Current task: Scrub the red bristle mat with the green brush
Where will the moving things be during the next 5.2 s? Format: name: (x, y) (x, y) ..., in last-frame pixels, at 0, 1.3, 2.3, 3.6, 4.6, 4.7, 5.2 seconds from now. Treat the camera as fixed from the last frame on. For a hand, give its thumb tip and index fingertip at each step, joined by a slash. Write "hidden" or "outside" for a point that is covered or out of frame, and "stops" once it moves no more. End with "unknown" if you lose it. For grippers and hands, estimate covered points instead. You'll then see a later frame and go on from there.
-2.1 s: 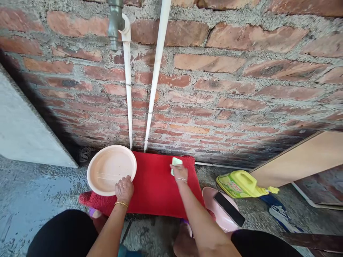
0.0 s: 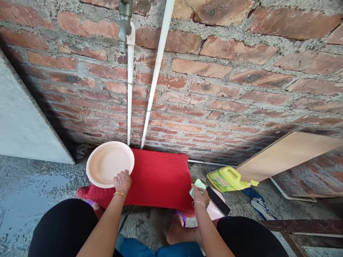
light green scrub brush: (198, 187) (174, 188) (203, 197) (155, 193) (177, 188) (142, 188) (163, 179)
right hand: (191, 183)/(194, 187) (168, 187)/(172, 190) (195, 192)/(197, 197) (151, 200)/(155, 197) (170, 189)/(173, 191) (139, 197)/(142, 192) (159, 184)/(163, 182)

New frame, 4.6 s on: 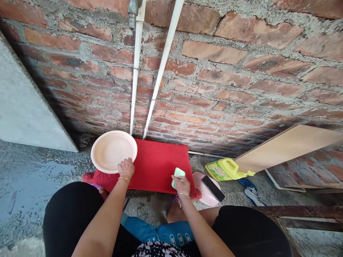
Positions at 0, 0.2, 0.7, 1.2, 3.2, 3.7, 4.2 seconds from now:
light green scrub brush: (178, 176) (145, 175) (165, 167) (170, 171) (164, 174) (170, 170) (175, 167)
right hand: (172, 176)/(174, 179) (142, 183)/(145, 179) (161, 172)/(164, 170) (166, 174)/(170, 174) (158, 178)/(162, 177) unknown

